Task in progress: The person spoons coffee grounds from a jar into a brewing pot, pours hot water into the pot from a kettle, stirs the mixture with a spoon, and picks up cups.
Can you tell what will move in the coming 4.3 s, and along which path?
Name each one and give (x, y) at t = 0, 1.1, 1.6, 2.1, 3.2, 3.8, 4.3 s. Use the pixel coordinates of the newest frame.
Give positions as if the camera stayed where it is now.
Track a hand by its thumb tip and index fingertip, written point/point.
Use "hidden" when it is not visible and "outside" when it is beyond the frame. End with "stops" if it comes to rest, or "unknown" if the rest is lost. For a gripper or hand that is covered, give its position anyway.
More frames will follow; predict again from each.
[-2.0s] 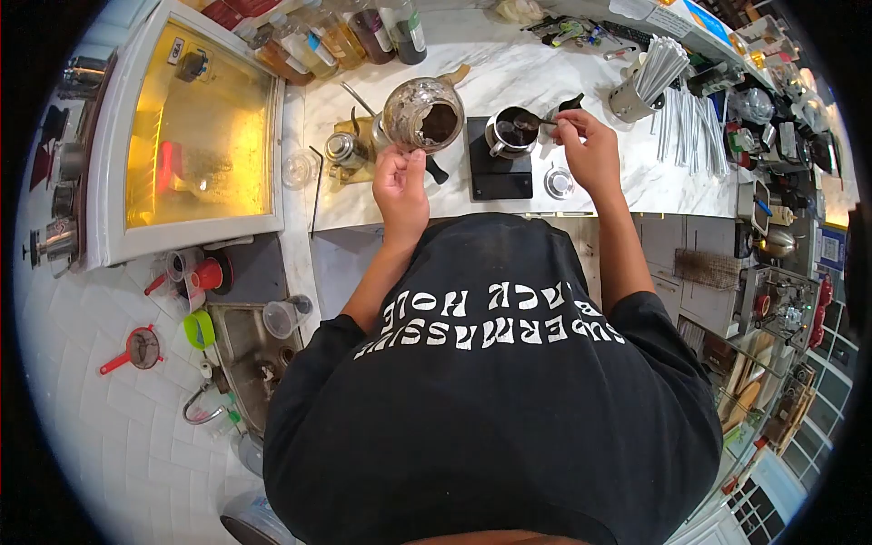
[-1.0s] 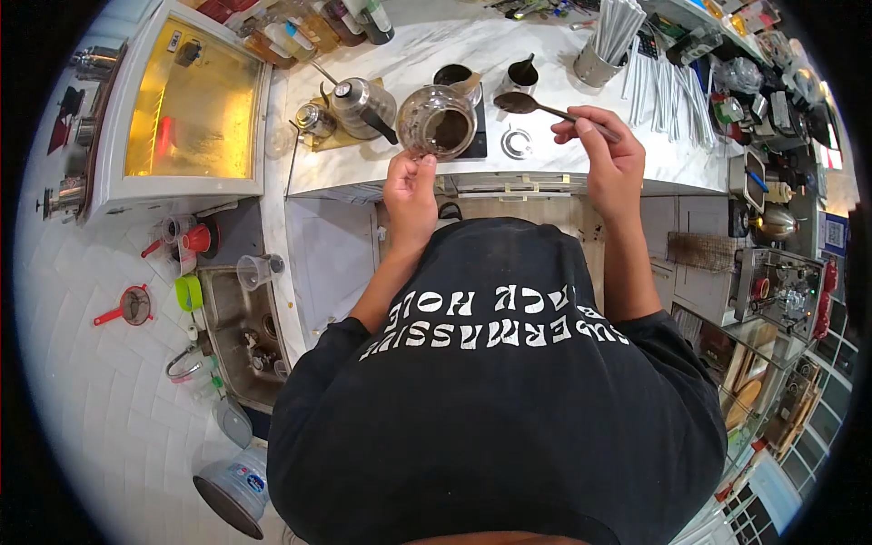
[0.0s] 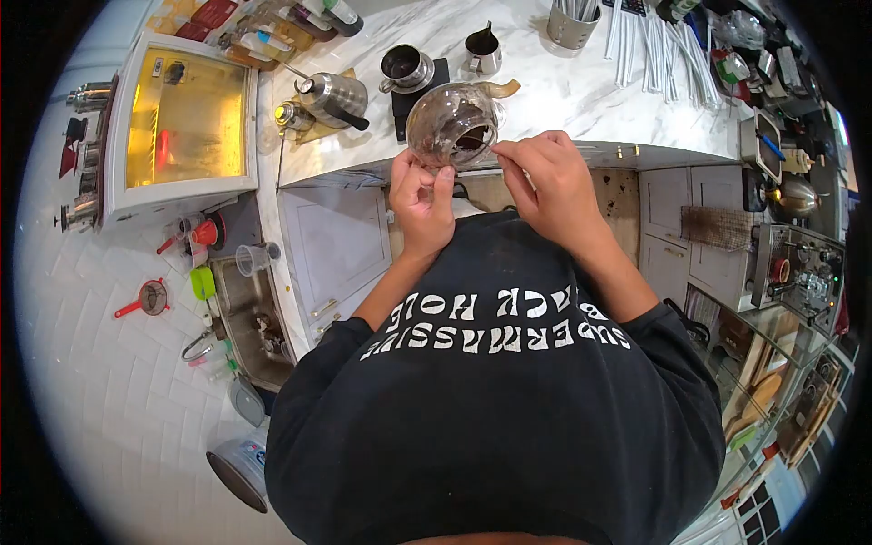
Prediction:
glass teapot of coffee grounds: (451, 124) (436, 102) (378, 57) (323, 52) (331, 48) (329, 50) (337, 49)
dark brown spoon: (486, 147) (475, 128) (427, 82) (442, 64) (368, 75) stops
left hand: (448, 170)/(437, 185) (431, 146)/(426, 162) (376, 97)/(368, 111) (326, 86)/(322, 102) (326, 82)/(316, 93) stops
right hand: (506, 167)/(499, 150) (487, 137)/(477, 121) (412, 62)/(400, 64) (426, 51)/(417, 50) (351, 73)/(338, 59) stops

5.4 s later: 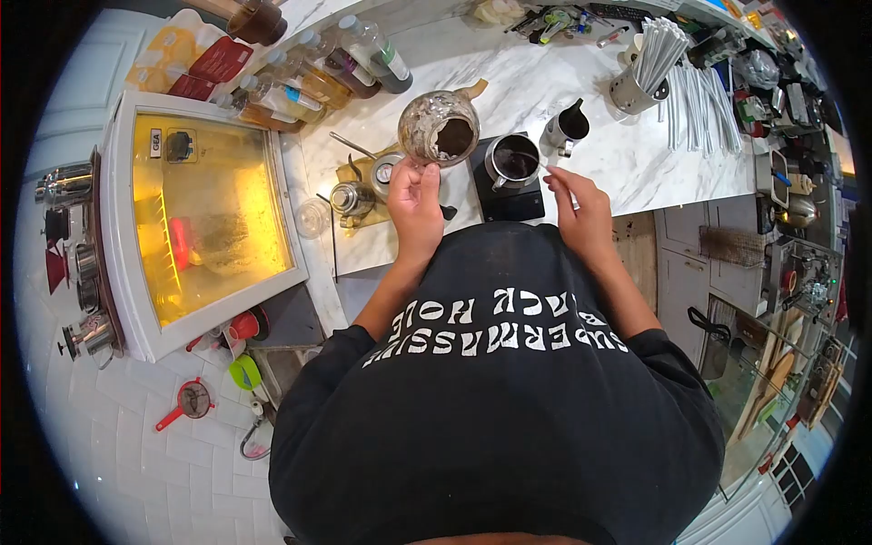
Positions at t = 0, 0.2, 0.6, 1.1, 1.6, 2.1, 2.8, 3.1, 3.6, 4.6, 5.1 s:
glass teapot of coffee grounds: (439, 128) (442, 122) (486, 105) (494, 87) (490, 93) stops
dark brown spoon: (535, 162) (542, 141) (501, 111) (488, 73) stops
steel coffee filter pot: (514, 161) (514, 161) (514, 161) (514, 161) (514, 161) (514, 161) (513, 152) (507, 155) (509, 141) (509, 163) (509, 163)
left hand: (433, 168)/(428, 188) (435, 160)/(430, 180) (469, 135)/(463, 157) (482, 94)/(481, 104) (479, 101)/(476, 112) (489, 161)/(468, 149) (499, 167)/(491, 172) (491, 175)/(484, 175) (492, 165)/(487, 163) (486, 194)/(474, 183) (402, 252)/(397, 242)
right hand: (559, 181)/(553, 168) (564, 169)/(559, 152) (516, 123)/(521, 102) (595, 168)/(600, 154) (581, 191)/(591, 170) (601, 194)/(607, 173) (620, 215)/(622, 193) (623, 217)/(623, 193) (626, 212)/(626, 190) (610, 207)/(609, 184) (493, 227)/(490, 203)

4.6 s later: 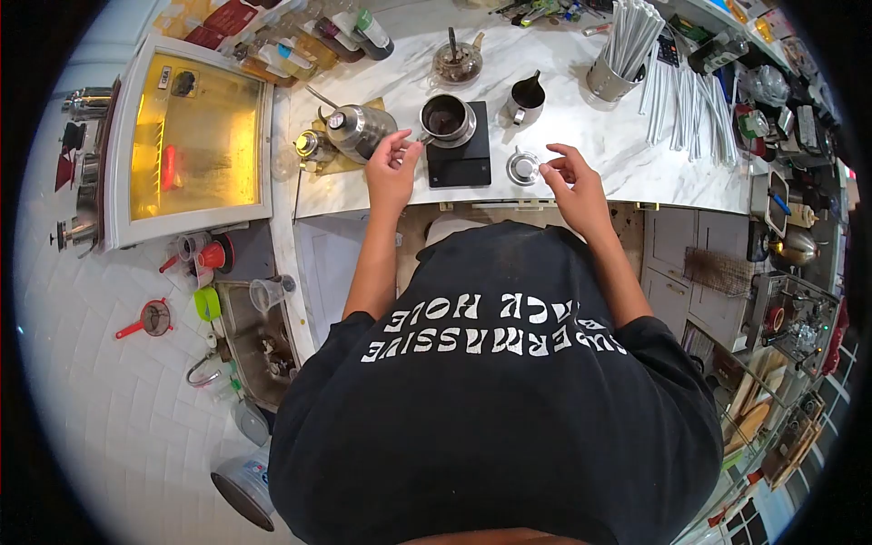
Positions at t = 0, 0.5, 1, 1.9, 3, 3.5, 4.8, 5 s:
large steel gooseneck kettle: (357, 131) (357, 131) (358, 133) (450, 188) (547, 185) (544, 183) (511, 201) (475, 196)
left hand: (418, 145)/(411, 135) (336, 190)/(335, 182) (295, 185)/(302, 179) (353, 169)/(358, 164) (422, 142)/(423, 136) (423, 143)/(422, 141) (377, 161)/(379, 154) (347, 173)/(350, 167)
right hand: (541, 169)/(548, 148) (404, 167)/(409, 147) (355, 152)/(371, 158) (488, 228)/(501, 246) (560, 206)/(579, 218) (552, 204)/(573, 214) (545, 218)/(557, 246) (504, 214)/(520, 239)

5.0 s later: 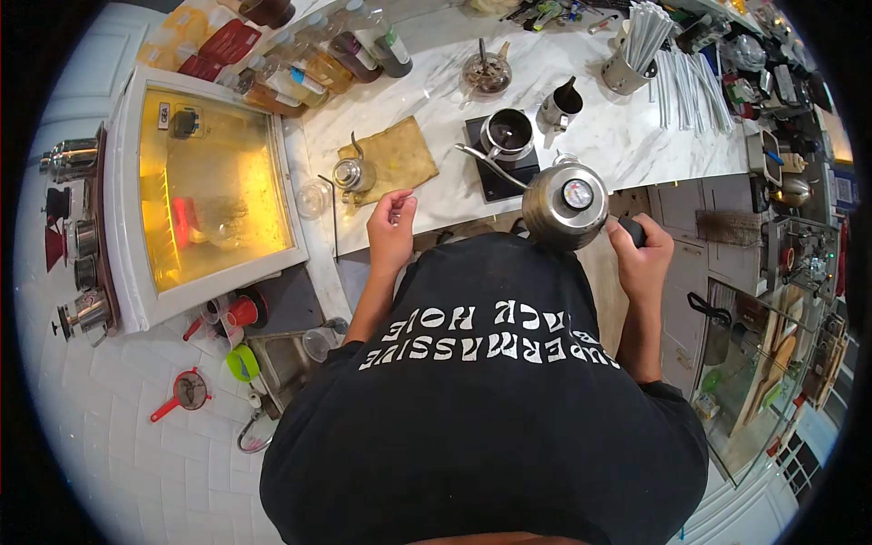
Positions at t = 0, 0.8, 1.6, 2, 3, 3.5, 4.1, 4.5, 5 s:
large steel gooseneck kettle: (565, 206) (432, 177) (412, 158) stops
long steel spoon: (570, 84) (570, 84) (570, 84) (570, 85) (570, 87) (578, 90) (582, 78) (524, 112) (526, 127)
left hand: (412, 198)/(411, 192) (343, 244)/(342, 236) (353, 233)/(353, 225) (388, 205)/(388, 197) (463, 164)/(454, 157) (470, 161)/(464, 154) (488, 158)/(478, 150) (490, 159)/(485, 159) (494, 154)/(491, 155)
right hand: (610, 221)/(623, 241) (449, 190)/(458, 205) (418, 186)/(435, 188) (489, 76)/(500, 70) (568, 85)/(569, 81) (585, 92)/(582, 88) (608, 82)/(599, 76) (545, 117)/(533, 108) (552, 133)/(539, 123)

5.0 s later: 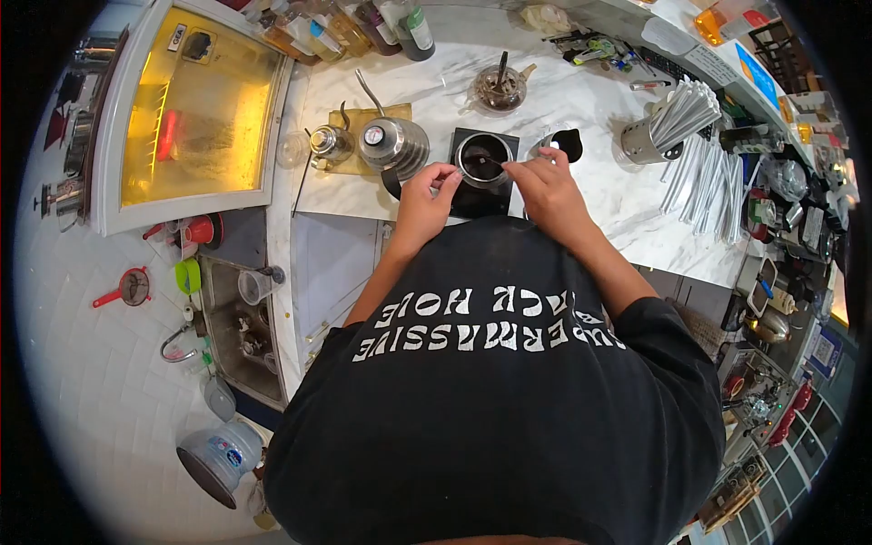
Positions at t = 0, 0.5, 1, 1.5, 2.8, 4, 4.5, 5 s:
right hand: (523, 178)/(510, 164) (521, 167)/(509, 157) (533, 160)/(508, 146) (524, 166)/(517, 160) (520, 177)/(516, 175) (540, 185)/(518, 169) (526, 173)/(522, 170) (528, 180)/(515, 165)

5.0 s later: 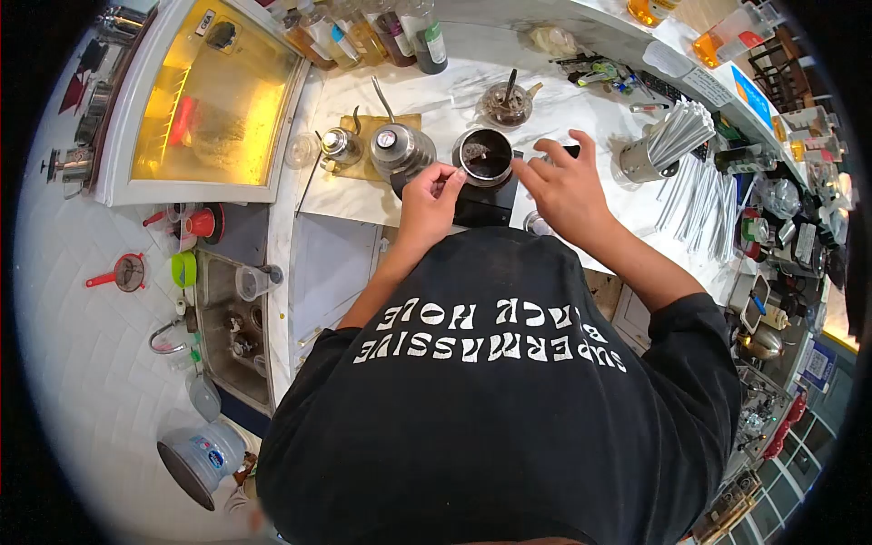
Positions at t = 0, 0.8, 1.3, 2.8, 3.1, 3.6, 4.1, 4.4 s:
steel coffee filter pot: (485, 157) (495, 159) (496, 159) (494, 156) (496, 156) (496, 159) (509, 133) (565, 146)
long steel spoon: (500, 158) (510, 161) (507, 151) (506, 153) (506, 155) (514, 156) (591, 139) (636, 170)
left hand: (462, 174)/(461, 179) (474, 177)/(475, 183) (476, 181)/(474, 189) (466, 163)/(466, 176) (469, 164)/(467, 177) (468, 167)/(469, 179) (485, 149)/(487, 161) (547, 161)/(544, 174)
right hand: (533, 185)/(522, 170) (542, 190)/(527, 172) (541, 165)/(525, 149) (539, 168)/(521, 152) (540, 172)/(523, 156) (540, 172)/(527, 154) (615, 156)/(607, 139) (655, 191)/(649, 177)

